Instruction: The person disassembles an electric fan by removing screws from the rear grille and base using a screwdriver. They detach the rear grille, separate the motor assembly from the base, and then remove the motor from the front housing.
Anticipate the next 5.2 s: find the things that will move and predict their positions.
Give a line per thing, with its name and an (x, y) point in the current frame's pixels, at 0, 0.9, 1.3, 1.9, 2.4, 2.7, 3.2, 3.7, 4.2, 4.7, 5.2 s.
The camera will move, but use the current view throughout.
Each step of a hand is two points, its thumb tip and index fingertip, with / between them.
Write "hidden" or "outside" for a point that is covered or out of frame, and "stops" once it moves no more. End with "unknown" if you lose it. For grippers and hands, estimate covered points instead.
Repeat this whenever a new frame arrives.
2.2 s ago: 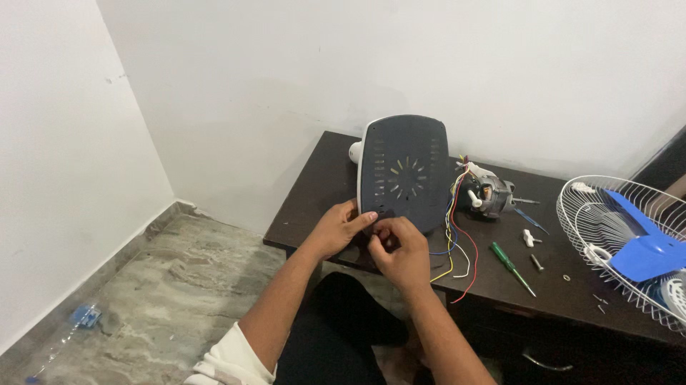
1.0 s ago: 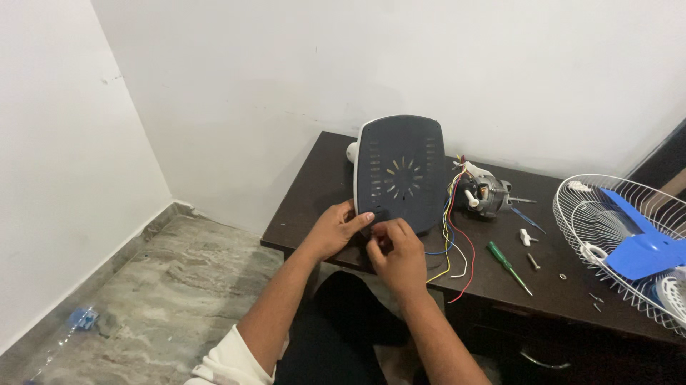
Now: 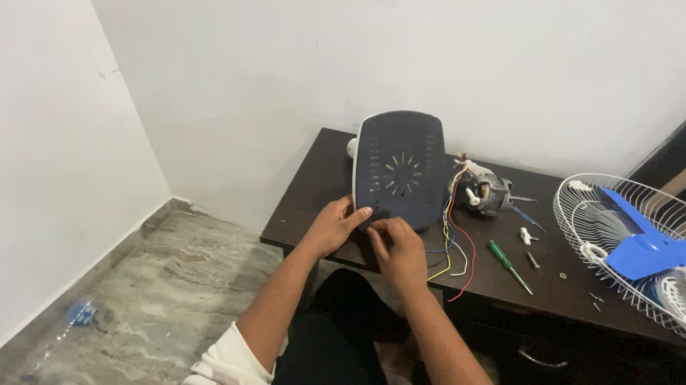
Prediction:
green screwdriver: (508, 265) (485, 250) (412, 231) (404, 245) (402, 242) (406, 240) (409, 244) (404, 244) (406, 241) stops
small silver screw: hidden (365, 230) (371, 227) (372, 227) (373, 225) stops
left hand: (371, 208)/(371, 202) (364, 213)/(366, 197) (370, 233)/(373, 196) (374, 235)/(368, 197) (379, 201)/(373, 182) (393, 207)/(390, 198) (388, 206)/(386, 196) stops
right hand: (370, 230)/(374, 226) (486, 254)/(499, 243) (404, 228)/(415, 231) (401, 248)/(408, 238) (399, 248)/(406, 237) (400, 244)/(405, 237) (404, 247)/(409, 243) (398, 249)/(405, 242) (401, 244)/(408, 239) (402, 234)/(410, 238) (402, 235)/(407, 238)

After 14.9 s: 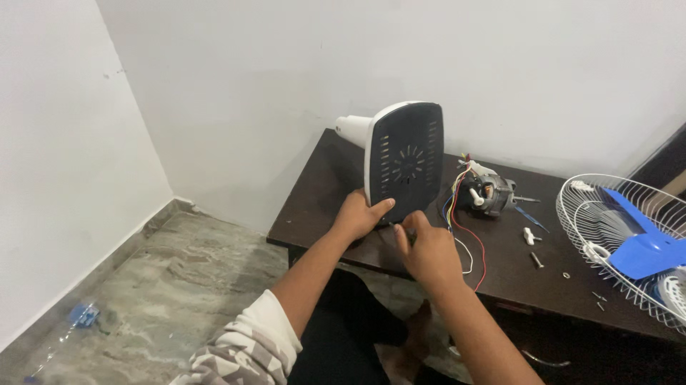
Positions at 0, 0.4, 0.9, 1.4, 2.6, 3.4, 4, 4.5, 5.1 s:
green screwdriver: (405, 232) (405, 227) (404, 228) (398, 230) (398, 229) (399, 226) (395, 223) (487, 231) (503, 248)
right hand: (397, 231)/(409, 227) (400, 234)/(407, 226) (395, 233)/(405, 231) (398, 232)/(403, 229) (398, 222)/(399, 227) (400, 234)/(410, 232) (397, 222)/(400, 223) (480, 236)/(487, 222) (496, 247)/(500, 243)

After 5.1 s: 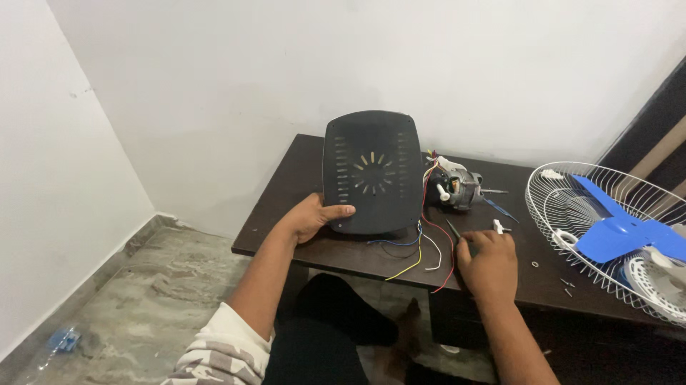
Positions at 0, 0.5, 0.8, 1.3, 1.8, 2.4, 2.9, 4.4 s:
small silver screw: (568, 292) (568, 292) hidden hidden hidden (412, 207) (408, 217) (405, 219)
left hand: (353, 211)/(353, 201) (352, 215)/(350, 202) (352, 212)/(351, 203) (352, 212)/(351, 200) (353, 212)/(350, 199) (347, 206)/(348, 194) (346, 206)/(348, 194) (347, 201)/(347, 188)
right hand: (462, 241)/(465, 237) (483, 266)/(485, 254) (552, 291)/(564, 285) (562, 290)/(569, 286) (560, 283)/(566, 283) (411, 212)/(414, 206) (411, 222)/(411, 215) (409, 219)/(413, 216)

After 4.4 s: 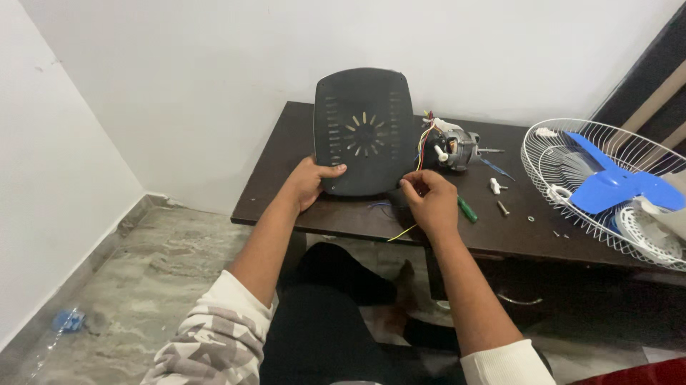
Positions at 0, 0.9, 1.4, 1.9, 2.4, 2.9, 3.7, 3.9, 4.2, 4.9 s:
black and white fan base: (364, 133) (364, 131) (366, 132) (364, 133) (365, 133) (364, 136) (368, 137) (368, 138) (370, 139) (352, 126)
green screwdriver: (463, 205) (463, 205) (463, 205) (463, 205) (463, 205) (463, 205) hidden hidden hidden (427, 183)
small silver screw: (401, 181) (404, 179) (405, 178) (406, 175) (402, 182) (402, 182) (403, 182) (403, 184) (404, 185) (389, 164)
left hand: (343, 167)/(341, 154) (344, 166)/(342, 153) (344, 166)/(341, 155) (344, 166)/(342, 154) (345, 167)/(341, 157) (345, 169)/(344, 157) (350, 169)/(344, 161) (351, 172)/(344, 163) (354, 175)/(348, 169) (344, 161)/(341, 154)
right hand: (405, 181)/(409, 178) (402, 181)/(410, 174) (402, 182)/(411, 178) (402, 180)/(410, 175) (402, 184)/(406, 177) (403, 183)/(408, 180) (433, 199)/(432, 178) (431, 200)/(435, 182) (434, 197)/(438, 179) (423, 190)/(434, 180)

